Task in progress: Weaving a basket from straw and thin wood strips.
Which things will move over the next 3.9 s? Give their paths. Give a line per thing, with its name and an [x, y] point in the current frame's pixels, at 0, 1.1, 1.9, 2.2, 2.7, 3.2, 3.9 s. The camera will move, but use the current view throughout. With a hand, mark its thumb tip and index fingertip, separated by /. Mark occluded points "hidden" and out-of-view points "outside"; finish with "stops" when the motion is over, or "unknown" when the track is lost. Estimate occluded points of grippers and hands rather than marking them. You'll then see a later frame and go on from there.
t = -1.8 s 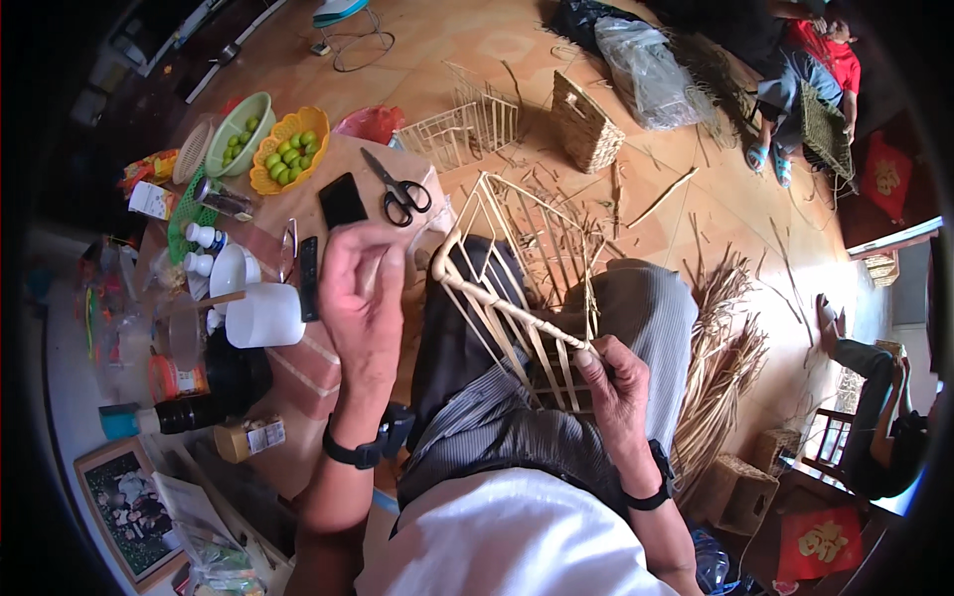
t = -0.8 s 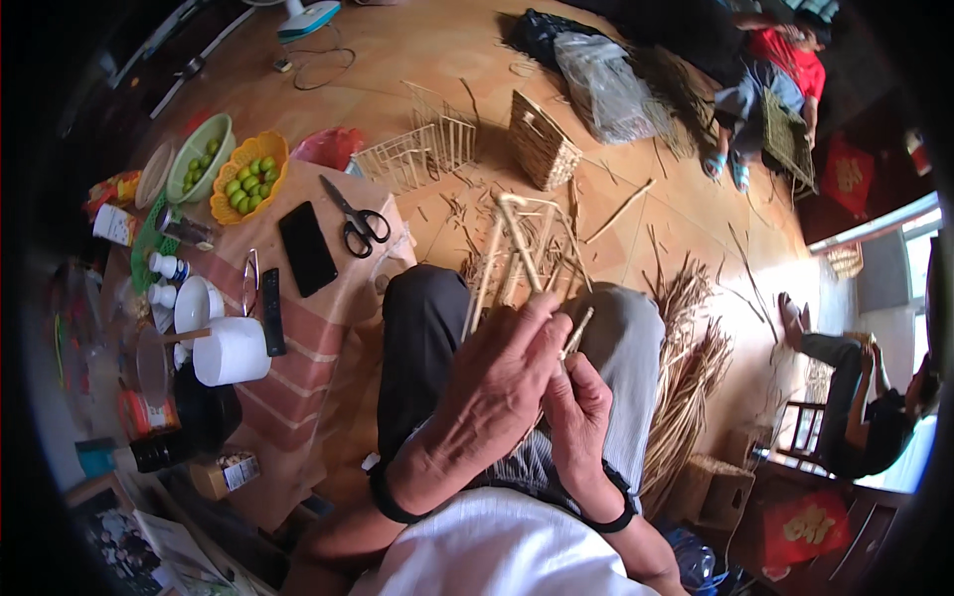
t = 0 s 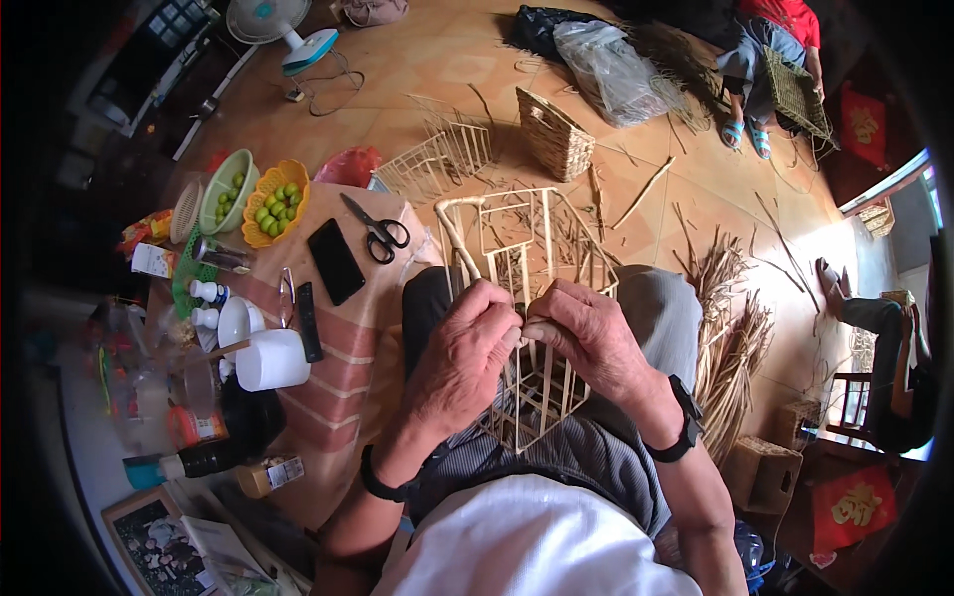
open basket frame with straw strips: [529, 298] [558, 277] [562, 279] [535, 279] [507, 273] [499, 274] [497, 270]
left hand: [516, 330]/[512, 325] [486, 325]/[488, 311] [493, 320]/[493, 294] [452, 310]/[456, 304] [419, 300]/[427, 296] [408, 299]/[408, 287] [400, 297]/[402, 288]
right hand: [527, 336]/[536, 319] [506, 310]/[510, 299] [506, 369]/[521, 373] [531, 388]/[548, 389] [693, 418]/[695, 421] [620, 427]/[623, 420] [617, 428]/[622, 425]

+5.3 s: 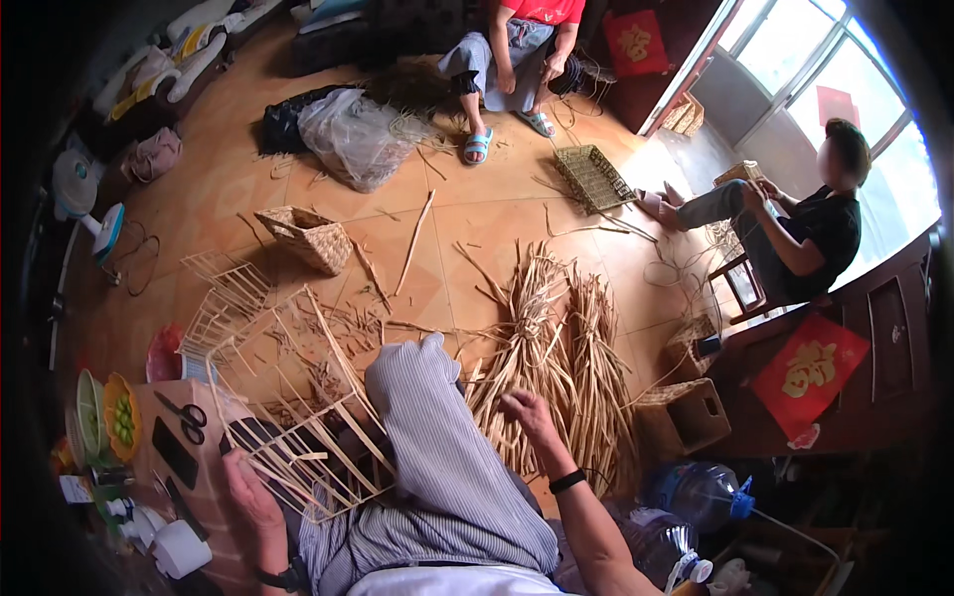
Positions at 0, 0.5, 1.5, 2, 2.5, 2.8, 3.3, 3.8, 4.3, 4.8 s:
open basket frame with straw strips: [298, 405] [304, 400] [305, 400] [314, 395] [333, 386] [325, 388] [323, 388] [333, 395] [310, 405] [310, 402]
long flat straw strand: [504, 402] [460, 387] [487, 438] [497, 438] [513, 439] [505, 439] [499, 436] [456, 446] [400, 455] [392, 445]
left hand: [239, 460]/[242, 452] [261, 456]/[258, 457] [257, 452]/[253, 448] [263, 444]/[259, 440] [286, 439]/[279, 432] [285, 445]/[275, 435] [275, 445]/[269, 441] [297, 458]/[282, 436] [296, 464]/[289, 441] [287, 447]/[293, 435]
right hand: [500, 402]/[496, 408] [386, 439]/[395, 430] [380, 402]/[393, 399] [392, 400]/[402, 395] [419, 394]/[429, 389] [413, 393]/[420, 386] [401, 400]/[409, 390] [425, 393]/[427, 381] [303, 463]/[310, 453] [303, 452]/[313, 441]

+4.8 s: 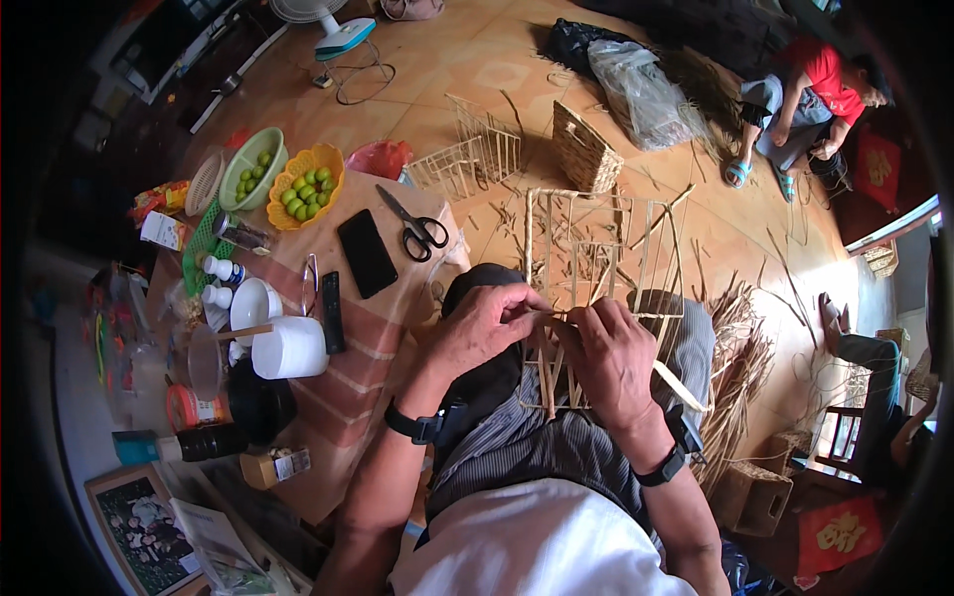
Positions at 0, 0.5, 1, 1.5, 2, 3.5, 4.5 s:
long flat straw strand: [662, 371] [657, 346] [649, 337] [647, 337] [649, 337] [681, 279] [687, 278]
right hand: [563, 334]/[580, 329] [555, 311]/[559, 293] [550, 283]/[561, 286] [556, 333]/[567, 315] [549, 354]/[557, 333] [600, 308]/[594, 290] [583, 313]/[576, 302]

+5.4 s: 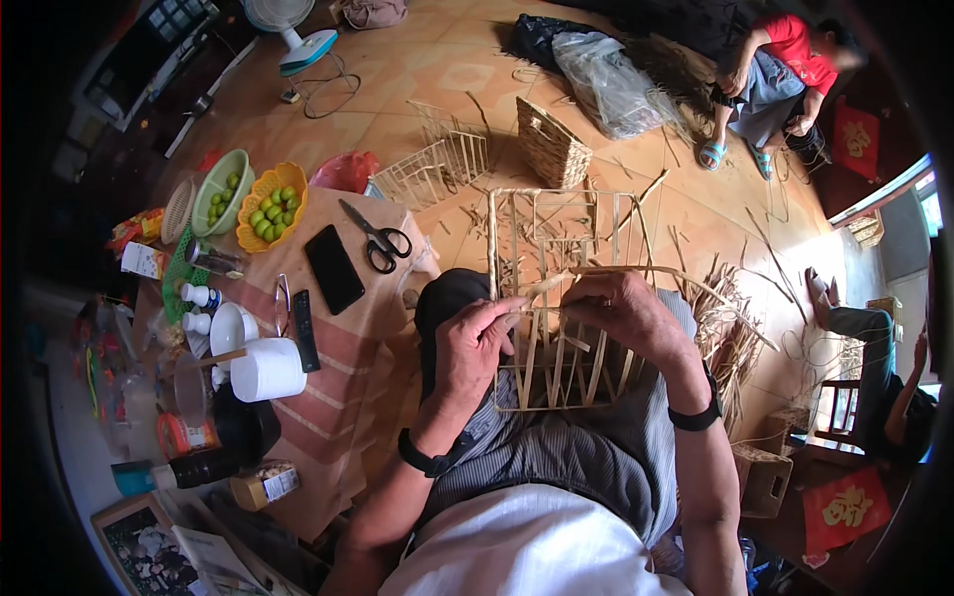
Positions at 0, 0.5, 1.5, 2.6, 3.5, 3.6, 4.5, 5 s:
open basket frame with straw strips: [569, 295] [567, 296] [567, 296] [564, 292] [550, 279] [550, 282] [548, 278] [536, 277]
long flat straw strand: [648, 268] [664, 264] [638, 262] [620, 287] [487, 324] [479, 324] [503, 319] hidden
left hand: [513, 317]/[519, 298] [509, 314]/[514, 298] [512, 316]/[511, 301] [518, 314]/[520, 307] [479, 293]/[477, 299] [478, 293]/[475, 300] [474, 290]/[470, 299] [456, 300]/[461, 285]
right hand: [571, 314]/[566, 305] [554, 316]/[550, 306] [529, 330]/[544, 317] [533, 375]/[544, 376] [477, 358]/[506, 346] [471, 351]/[494, 344] [477, 340]/[489, 340] [499, 286]/[487, 307]

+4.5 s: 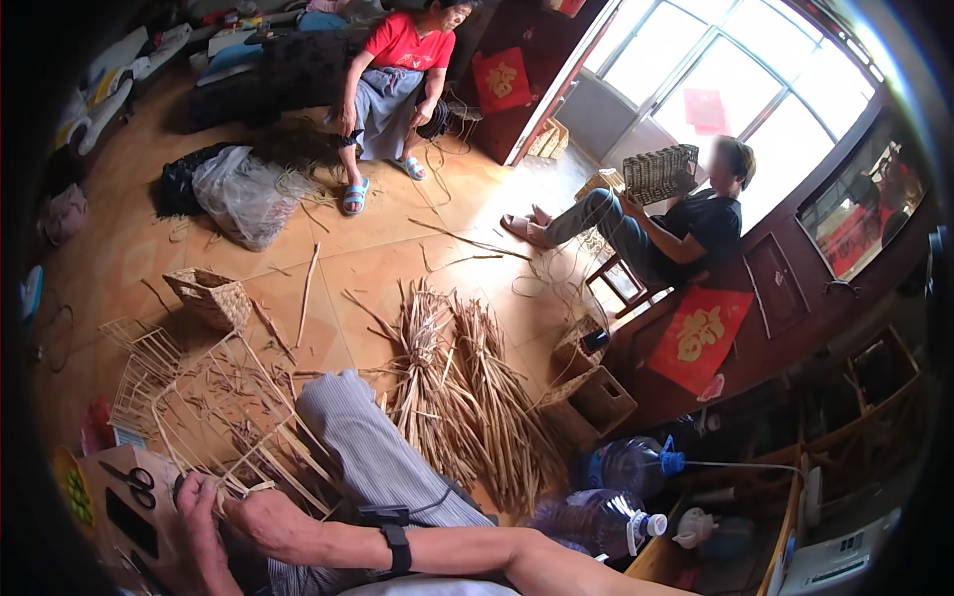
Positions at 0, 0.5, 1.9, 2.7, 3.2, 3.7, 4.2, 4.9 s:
long flat straw strand: [238, 489] hidden [270, 393] [258, 373] [298, 345] [248, 345] [237, 406] [259, 424]
left hand: [207, 480]/[211, 488] [209, 493]/[206, 478] [212, 493]/[210, 478] [214, 478]/[236, 487] [228, 485]/[223, 473] [210, 487]/[212, 482] [210, 486]/[210, 480] [216, 491]/[213, 482]
right hand: [231, 519]/[240, 512] [203, 475]/[211, 494] [207, 484]/[209, 467] [229, 458]/[242, 448] [246, 465]/[250, 458] [218, 459]/[223, 446] [235, 503]/[233, 485] [232, 504]/[231, 489]

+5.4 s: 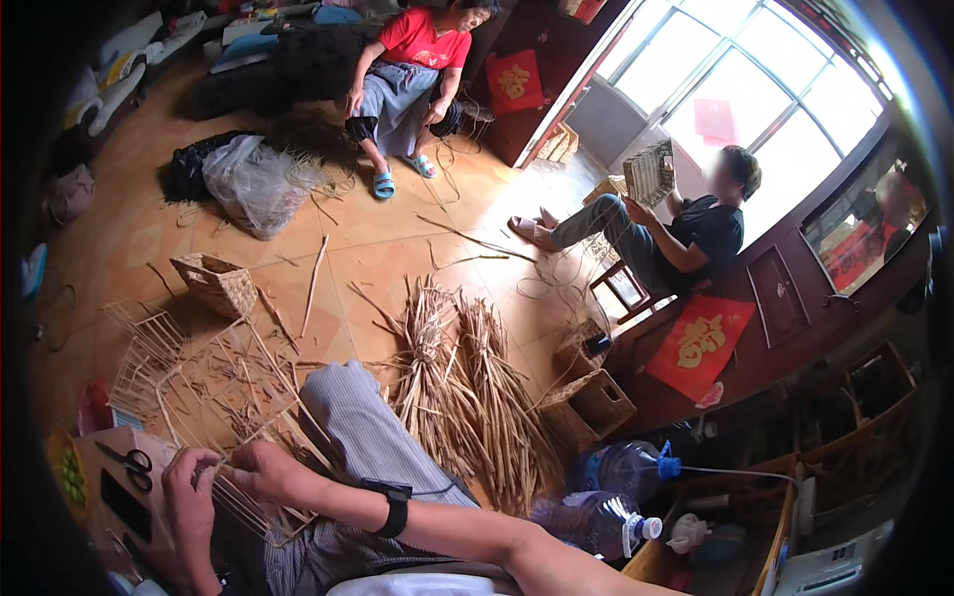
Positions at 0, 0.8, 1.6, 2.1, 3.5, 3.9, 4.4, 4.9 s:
long flat straw strand: [276, 417] [279, 506] [277, 381] [251, 351] [238, 340] [264, 379] [276, 393] [279, 510]
left hand: [214, 477]/[206, 462] [218, 477]/[214, 470] [230, 456]/[221, 449] [235, 456]/[222, 442] [230, 463]/[222, 455] [229, 464]/[223, 453] [226, 468]/[231, 457] [234, 478]/[231, 461]
right hand: [226, 474]/[236, 476] [283, 518]/[304, 527] [248, 462]/[245, 424] [238, 427]/[252, 416] [238, 459]/[238, 448] [247, 491]/[249, 469] [254, 500]/[256, 481] [255, 488]/[264, 511]

